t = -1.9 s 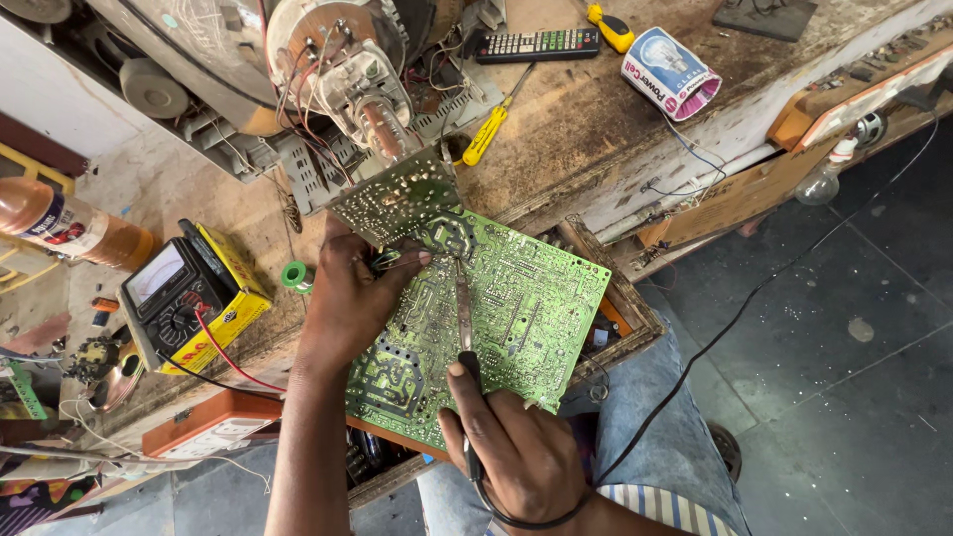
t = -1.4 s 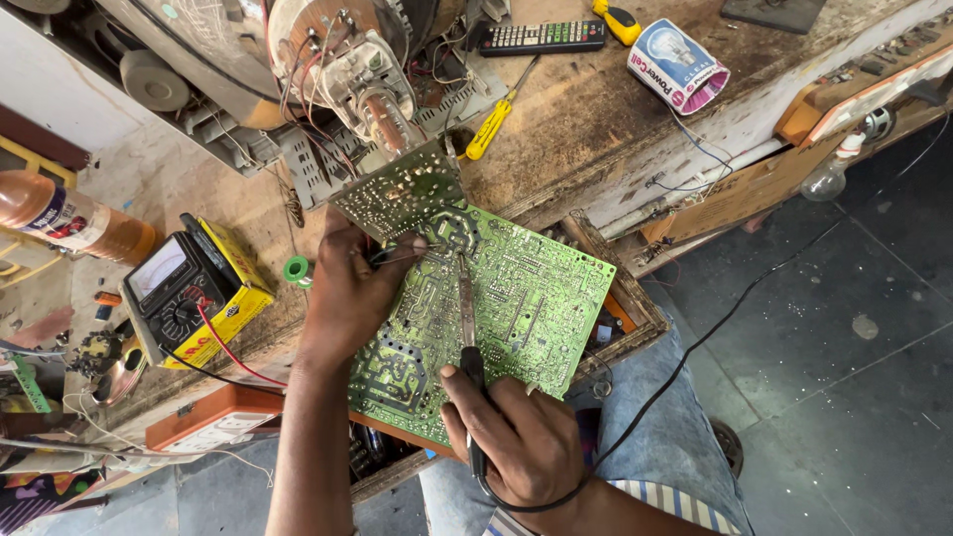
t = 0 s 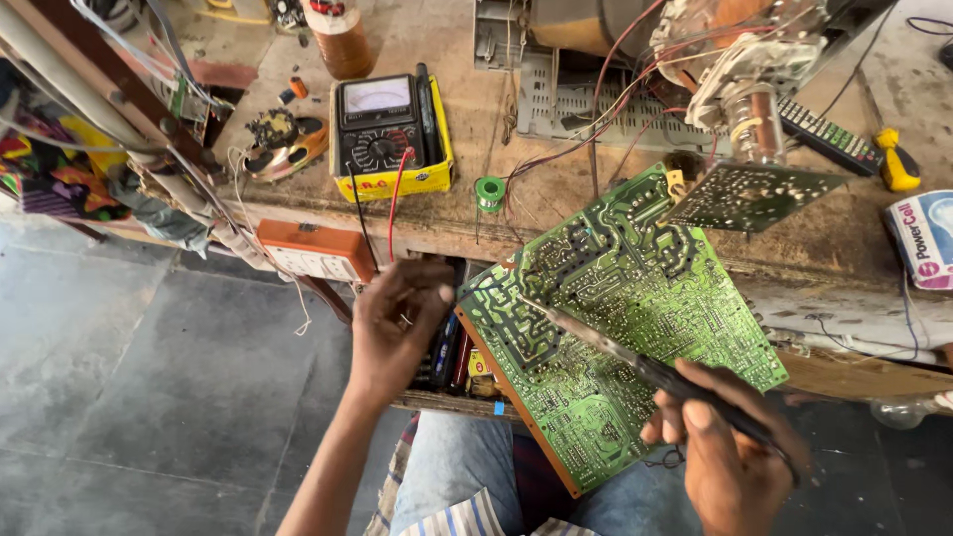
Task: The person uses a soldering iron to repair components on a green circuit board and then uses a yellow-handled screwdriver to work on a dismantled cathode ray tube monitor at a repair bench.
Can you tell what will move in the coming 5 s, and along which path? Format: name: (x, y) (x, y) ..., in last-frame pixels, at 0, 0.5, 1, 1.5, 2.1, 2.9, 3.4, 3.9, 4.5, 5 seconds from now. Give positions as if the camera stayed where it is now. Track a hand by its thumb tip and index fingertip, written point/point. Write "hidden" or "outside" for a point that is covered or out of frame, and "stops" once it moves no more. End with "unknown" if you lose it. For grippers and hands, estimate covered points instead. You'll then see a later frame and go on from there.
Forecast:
black-handled soldering iron: (649, 369) (638, 356) (633, 341) (639, 309) (640, 293) (635, 288) (636, 295) (636, 295) (642, 294) (625, 287)
short piece of solder wire: (474, 289) (484, 291) (487, 288) (486, 284) (486, 284) (485, 284) (484, 284) (482, 278) (478, 269) (475, 273)
left hand: (447, 291)/(442, 269) (470, 305)/(467, 287) (469, 297)/(466, 288) (469, 295)/(464, 285) (470, 293)/(465, 285) (472, 294)/(464, 285) (470, 292)/(462, 285) (466, 284)/(458, 282) (461, 279)/(458, 277) (467, 286)/(459, 280)
right hand: (698, 406)/(694, 367) (669, 382)/(666, 348) (665, 363)/(656, 332) (678, 325)/(663, 297) (675, 306)/(661, 278) (667, 299)/(655, 275) (671, 307)/(657, 283) (675, 305)/(661, 280) (682, 308)/(670, 280) (663, 299)/(648, 272)

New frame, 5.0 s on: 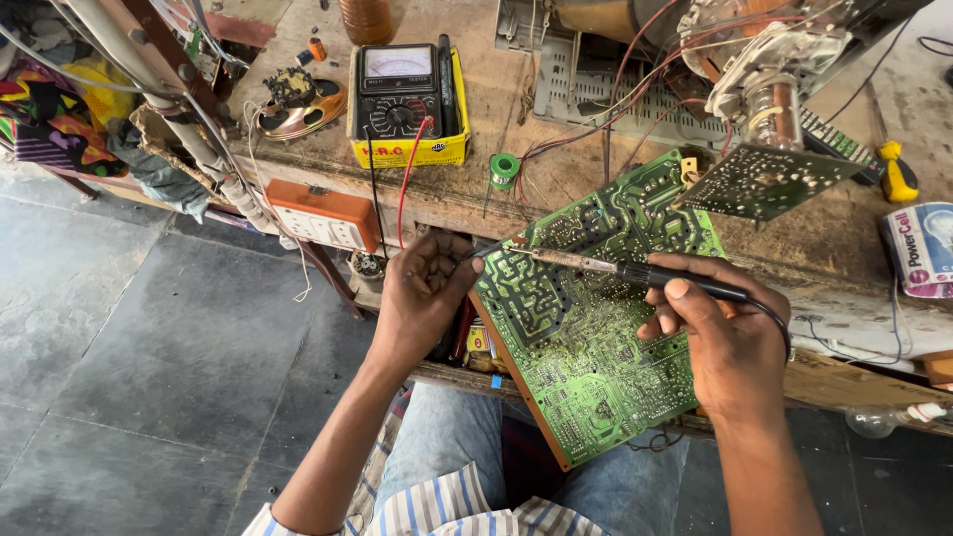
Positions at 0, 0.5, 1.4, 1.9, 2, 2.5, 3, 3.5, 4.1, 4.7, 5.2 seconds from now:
black-handled soldering iron: (637, 272) (639, 269) (649, 247) (655, 240) (656, 239) (662, 233) (637, 263) (612, 319) (616, 317) (633, 292) (640, 274)
short piece of solder wire: (488, 250) (495, 255) (509, 228) (517, 214) (519, 213) (505, 228) (491, 244) stops
left hand: (480, 263)/(472, 257) (485, 269)/(475, 266) (478, 249)/(475, 244) (505, 229)/(498, 224) (509, 231)/(502, 226) (486, 249)/(482, 242) (481, 251)/(475, 250) stops
right hand: (674, 286)/(661, 259) (679, 277)/(665, 256) (696, 258)/(681, 239) unknown

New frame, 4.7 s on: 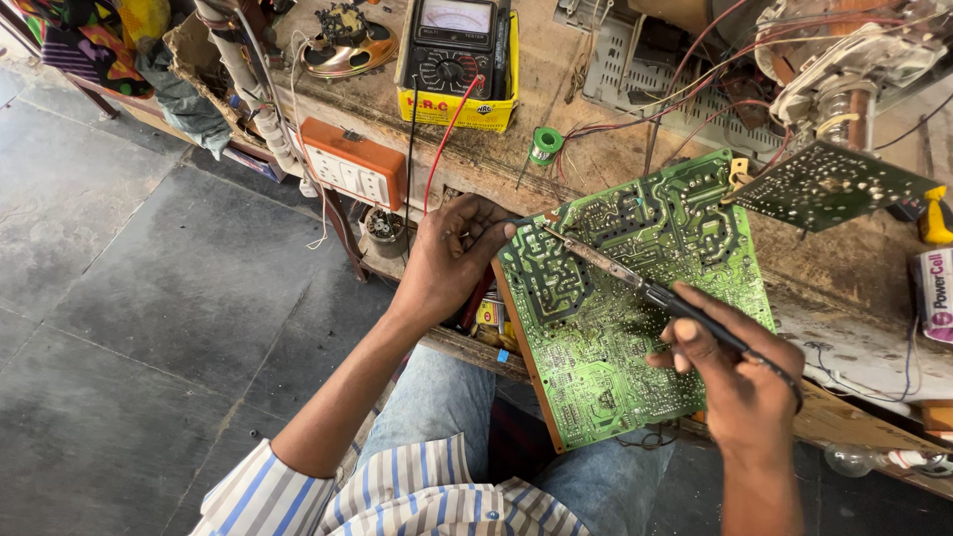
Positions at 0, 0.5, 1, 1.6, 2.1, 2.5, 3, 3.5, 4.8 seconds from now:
black-handled soldering iron: (658, 295) (667, 278) (670, 271) (662, 291) (646, 309) stops
right hand: (685, 331)/(685, 289) (697, 310)/(695, 271) (701, 294)/(696, 263) (689, 315)/(685, 284) (667, 336)/(666, 304) (666, 337)/(668, 302) (668, 334)/(669, 301) (668, 335)/(667, 300) (661, 339)/(666, 299)

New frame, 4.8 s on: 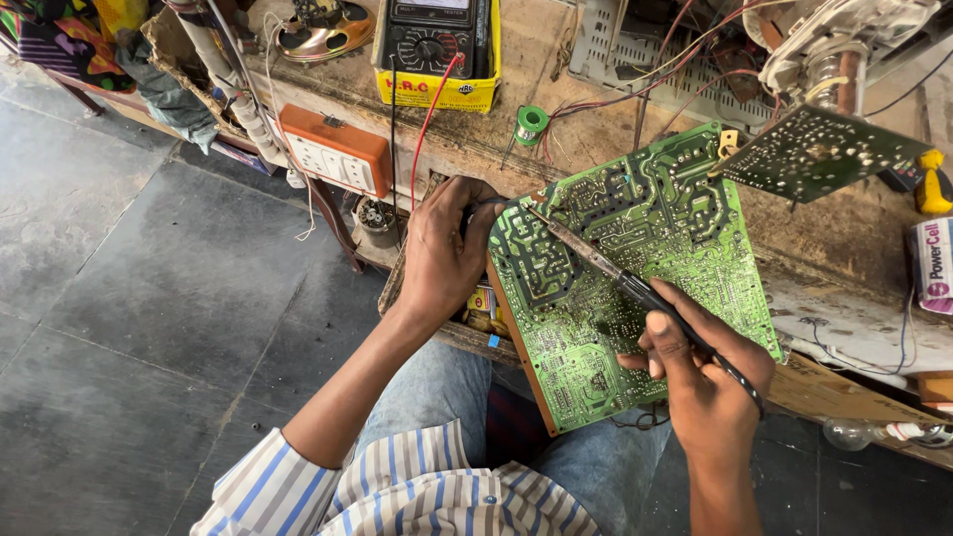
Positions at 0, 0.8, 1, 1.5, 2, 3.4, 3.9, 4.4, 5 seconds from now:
black-handled soldering iron: (636, 286) (623, 285) (644, 286) (674, 307) (904, 434) outside outside outside outside
large green circuit board: (628, 278) (628, 278) (628, 278) (628, 278) (628, 278) hidden (552, 319) (557, 300) (748, 409)
short piece of solder wire: (511, 201) (502, 210) (478, 206) (412, 196) hidden hidden hidden hidden hidden
left hand: (497, 204)/(487, 200) (500, 212)/(493, 204) (462, 197)/(456, 196) (412, 222)/(404, 222) (589, 512)/(606, 507) unknown
right hand: (654, 319)/(660, 279) (648, 313)/(648, 276) (663, 317)/(667, 280) (703, 347)/(703, 309) (951, 505)/(930, 456) outside outside (874, 326)/(902, 273) outside

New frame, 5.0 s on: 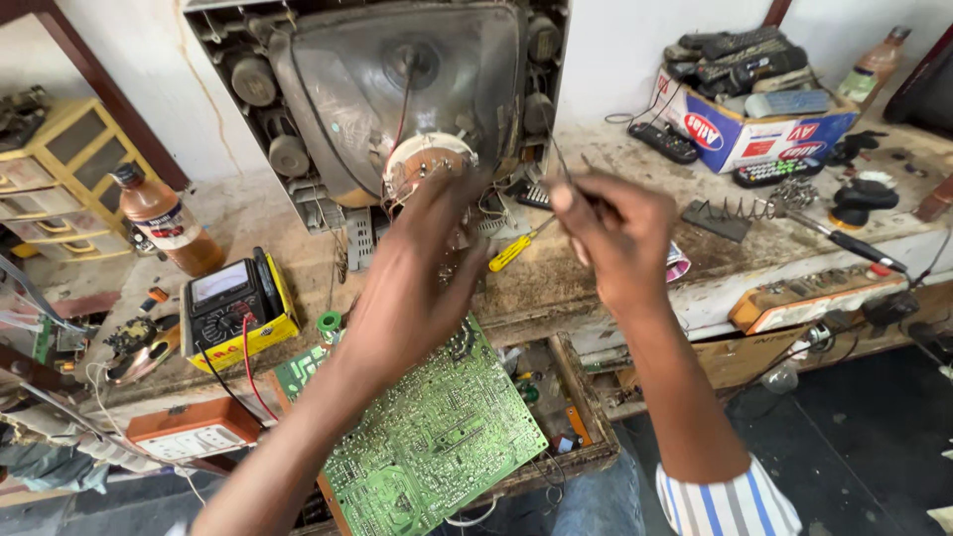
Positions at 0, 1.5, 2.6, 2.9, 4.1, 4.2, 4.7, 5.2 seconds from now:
all-yellow-handled screwdriver: (521, 244) (557, 146) (481, 129) (474, 77) (469, 91) (470, 89) (472, 87) (485, 82)
left hand: (482, 254)/(477, 198) (397, 110)/(393, 105) (407, 113)/(407, 112) (403, 111)/(400, 115) (390, 54)/(406, 55) (386, 44)/(396, 49) (395, 56)/(395, 52) (403, 62)/(398, 58)
right hand: (561, 197)/(550, 184) (564, 180)/(572, 152) (492, 156)/(493, 131) (498, 102)/(488, 73) (494, 117)/(482, 84) (499, 121)/(487, 87) (515, 115)/(489, 78) (519, 102)/(496, 71)

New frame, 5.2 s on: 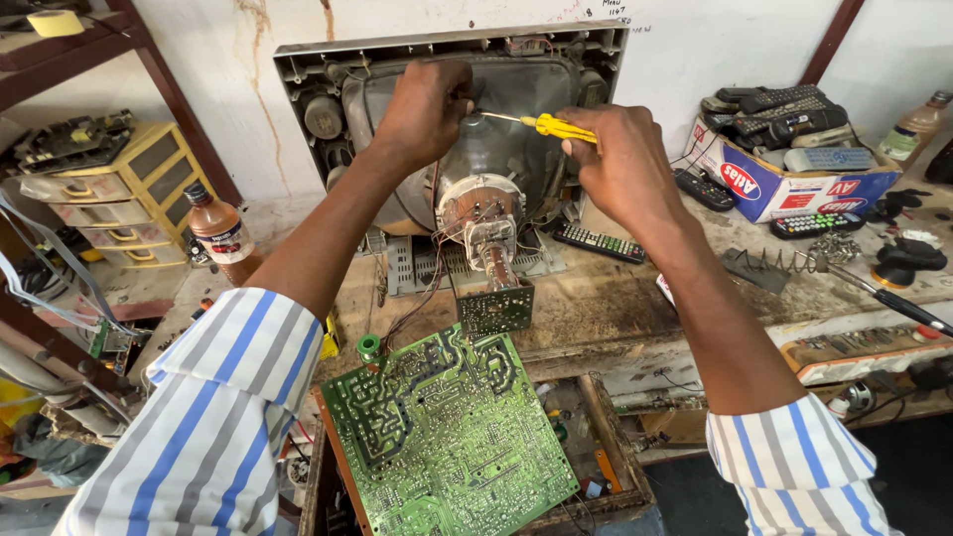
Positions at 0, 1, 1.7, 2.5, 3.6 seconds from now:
all-yellow-handled screwdriver: (545, 125) (547, 122) (533, 109) (538, 119) (541, 132)
right hand: (575, 144)/(556, 115) (574, 142)/(559, 109) (564, 122)/(549, 96) (579, 148)/(556, 112) (570, 156)/(557, 125)

